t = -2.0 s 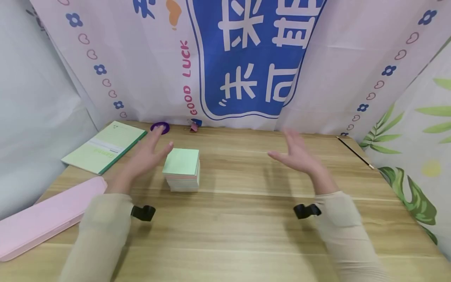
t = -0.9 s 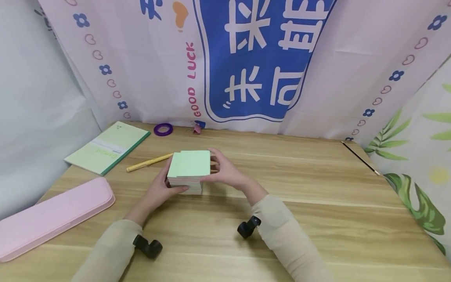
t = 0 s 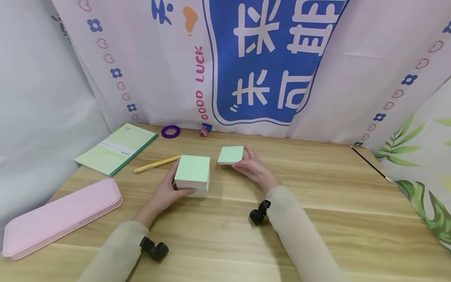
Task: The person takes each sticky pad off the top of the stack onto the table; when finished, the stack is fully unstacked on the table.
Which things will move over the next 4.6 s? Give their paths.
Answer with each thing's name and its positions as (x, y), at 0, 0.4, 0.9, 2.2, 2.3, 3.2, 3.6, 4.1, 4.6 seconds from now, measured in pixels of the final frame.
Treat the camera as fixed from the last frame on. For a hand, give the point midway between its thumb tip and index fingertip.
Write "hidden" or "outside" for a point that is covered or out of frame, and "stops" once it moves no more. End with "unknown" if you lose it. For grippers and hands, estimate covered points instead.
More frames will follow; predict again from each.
green sticky pad: (192, 168) (192, 168) (192, 168) (256, 155) (256, 157) stops
green sticky pad: hidden hidden hidden (193, 169) (193, 169) (193, 169) (193, 170) (207, 169) (267, 158)
right hand: (234, 154) (231, 155) (219, 154) (257, 155) (259, 156) (234, 153) (196, 169) (211, 168) (270, 159)

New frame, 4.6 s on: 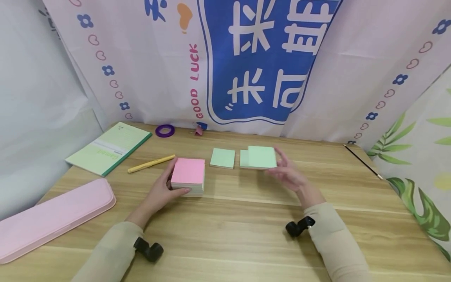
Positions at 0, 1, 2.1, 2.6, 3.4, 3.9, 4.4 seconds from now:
green sticky pad: (262, 157) (277, 160) stops
pink sticky pad: (188, 171) (188, 171) (190, 170) (235, 167) (306, 162) (303, 163) hidden
right hand: (265, 158) (284, 154) (195, 170) (238, 166) (309, 163) (310, 161) (280, 151)

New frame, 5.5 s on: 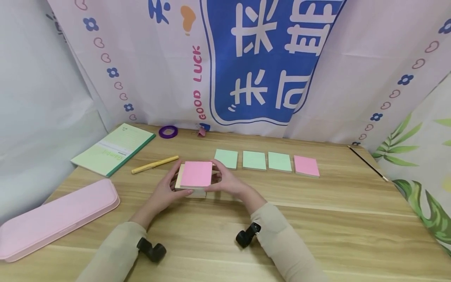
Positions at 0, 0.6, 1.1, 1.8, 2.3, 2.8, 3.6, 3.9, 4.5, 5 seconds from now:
pink sticky pad: (197, 174) (268, 160) (337, 162) (335, 168) stops
yellow sticky pad: (180, 177) (180, 177) (180, 177) (180, 177) (180, 177) (180, 177) (198, 174) (226, 171) (354, 159) (370, 175)
right hand: (199, 173) (272, 164) (335, 165) (335, 172) (301, 152) (210, 175) (201, 175) (229, 172) (350, 165) (365, 179)

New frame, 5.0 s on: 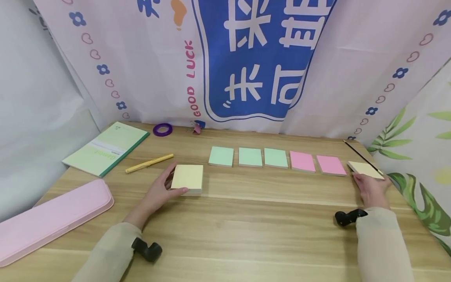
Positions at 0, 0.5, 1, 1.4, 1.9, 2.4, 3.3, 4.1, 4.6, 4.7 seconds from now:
yellow sticky pad: (187, 176) (187, 176) (187, 176) (187, 176) (187, 176) (195, 175) (248, 176) (241, 181) stops

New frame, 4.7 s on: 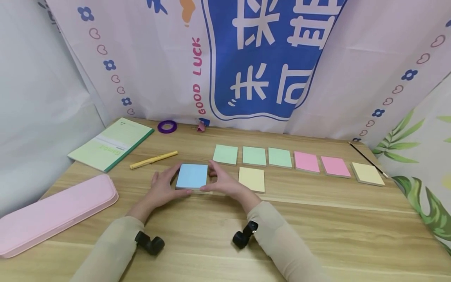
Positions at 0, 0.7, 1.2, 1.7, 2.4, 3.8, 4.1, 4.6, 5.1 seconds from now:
blue sticky pad: (192, 176) (207, 177) (257, 174) (288, 182) stops
blue sticky pad: hidden (190, 178) (190, 178) (190, 178) (190, 178) (193, 178) (202, 175) (234, 171) (307, 176)
right hand: (199, 173) (210, 176) (260, 174) (291, 181) (290, 171) (193, 179) (204, 173) (238, 170) (307, 176)

